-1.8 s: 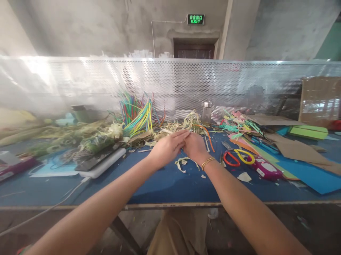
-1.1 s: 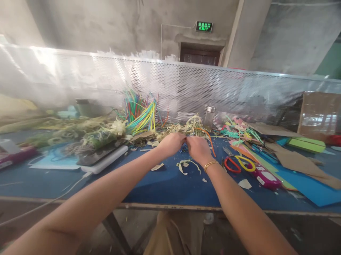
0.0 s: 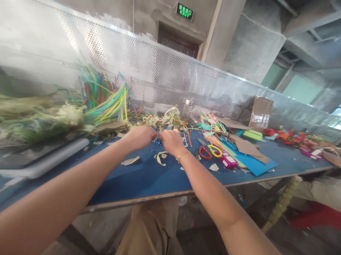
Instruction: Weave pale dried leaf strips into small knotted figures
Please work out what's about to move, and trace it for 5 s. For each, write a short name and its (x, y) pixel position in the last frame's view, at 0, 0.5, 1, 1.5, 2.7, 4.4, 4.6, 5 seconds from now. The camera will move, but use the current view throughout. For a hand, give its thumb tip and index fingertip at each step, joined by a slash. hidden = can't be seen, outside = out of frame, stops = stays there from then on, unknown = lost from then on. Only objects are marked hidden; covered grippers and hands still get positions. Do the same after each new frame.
bundle of pale dried leaf strips: hidden (153, 123) (123, 103) (127, 106) (130, 104) (133, 109) (132, 110) (135, 112)
left hand: (150, 138)/(151, 142) (137, 124)/(142, 126) (127, 114)/(127, 114) (131, 117)/(130, 117) (134, 116)/(133, 117) (136, 120)/(136, 120) (134, 120)/(133, 119) (135, 123)/(134, 122)
right hand: (162, 137)/(161, 140) (169, 129)/(169, 132) (170, 137)/(171, 139) (167, 136)/(167, 139) (171, 141)/(169, 142) (162, 109)/(163, 111) (172, 117)/(175, 119) (188, 133)/(188, 134)

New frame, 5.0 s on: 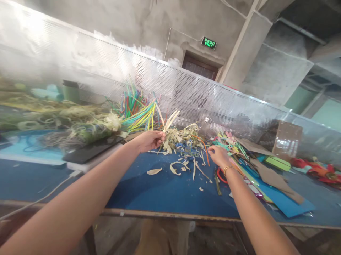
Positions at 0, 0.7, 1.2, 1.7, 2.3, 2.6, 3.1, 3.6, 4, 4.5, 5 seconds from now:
bundle of pale dried leaf strips: (166, 127) (169, 130) (168, 129) (165, 125) (167, 129) (171, 132) (176, 150) (188, 137) (166, 124) (171, 130) (175, 137)
left hand: (164, 136)/(164, 136) (167, 139)/(167, 139) (167, 138)/(167, 138) (165, 135)/(165, 134) (165, 136)/(165, 137) (167, 138)/(166, 142) (165, 147)/(167, 151) (178, 144)/(178, 149) (168, 132)/(167, 135) (169, 135)/(168, 138) (167, 142)/(165, 145)
right hand: (208, 150)/(208, 152) (173, 142)/(174, 144) (173, 141)/(175, 141) (176, 141)/(176, 145) (167, 150)/(170, 147) (179, 141)/(178, 144) (186, 139)/(184, 140) unknown

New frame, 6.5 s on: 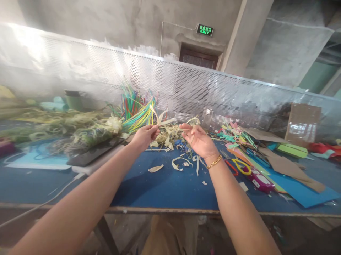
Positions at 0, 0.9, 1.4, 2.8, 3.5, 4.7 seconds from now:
bundle of pale dried leaf strips: (159, 122) (173, 130) (181, 132) (176, 135) (180, 134) (175, 136)
left hand: (159, 127)/(158, 129) (174, 136)/(173, 139) (178, 143)/(181, 138) (173, 143)/(173, 142) (175, 141)/(175, 141) (174, 150)/(175, 149)
right hand: (194, 130)/(194, 135) (176, 137)/(175, 142) (176, 139)/(177, 141) (173, 142)/(173, 142) (176, 138)/(178, 140) (173, 144)/(173, 146)

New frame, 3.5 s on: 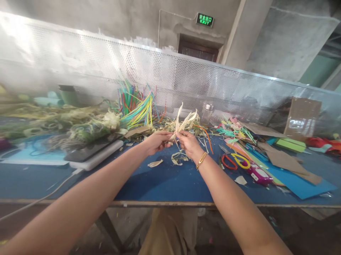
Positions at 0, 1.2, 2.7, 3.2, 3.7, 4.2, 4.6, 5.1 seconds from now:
bundle of pale dried leaf strips: (178, 129) (174, 131) (178, 130) (178, 130) (175, 133) (174, 132) (168, 140) (171, 143)
left hand: (174, 136)/(173, 136) (172, 145)/(174, 144) unknown
right hand: (175, 133)/(177, 135) (172, 139)/(172, 141) (176, 136)/(179, 140) (177, 136)/(179, 139) (174, 138)/(177, 141) (172, 140)/(173, 143) (173, 145)/(171, 145) (175, 140)/(176, 143)

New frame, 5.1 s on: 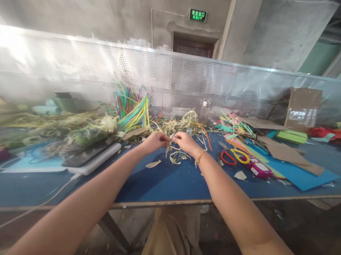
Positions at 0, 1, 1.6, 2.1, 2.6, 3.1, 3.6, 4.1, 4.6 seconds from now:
thin green tying strand: hidden (161, 168) (160, 169) (160, 168) (160, 168) (159, 167) (159, 167) (164, 162) (164, 162)
left hand: (170, 145)/(170, 143) (173, 140)/(170, 141) (172, 141)/(168, 139) (171, 140)/(170, 136) (170, 137)/(169, 137) (167, 139)/(166, 139) (168, 142)/(165, 144) (167, 133)/(164, 137) (169, 133)/(163, 139)

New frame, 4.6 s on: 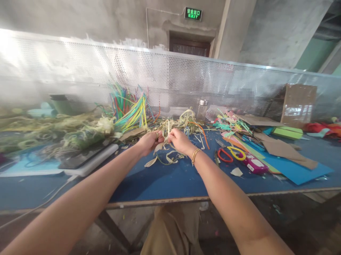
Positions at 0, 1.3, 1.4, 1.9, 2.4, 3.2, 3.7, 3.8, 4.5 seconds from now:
left hand: (165, 133)/(159, 139) (165, 137)/(163, 138) (164, 138)/(163, 138) (169, 138)/(166, 140) (170, 140)/(165, 137) (168, 138)/(167, 135) (168, 139)/(166, 142) stops
right hand: (170, 136)/(170, 141) (161, 142)/(164, 145) (162, 142)/(164, 145) (173, 135)/(171, 134) (169, 139)/(169, 141) stops

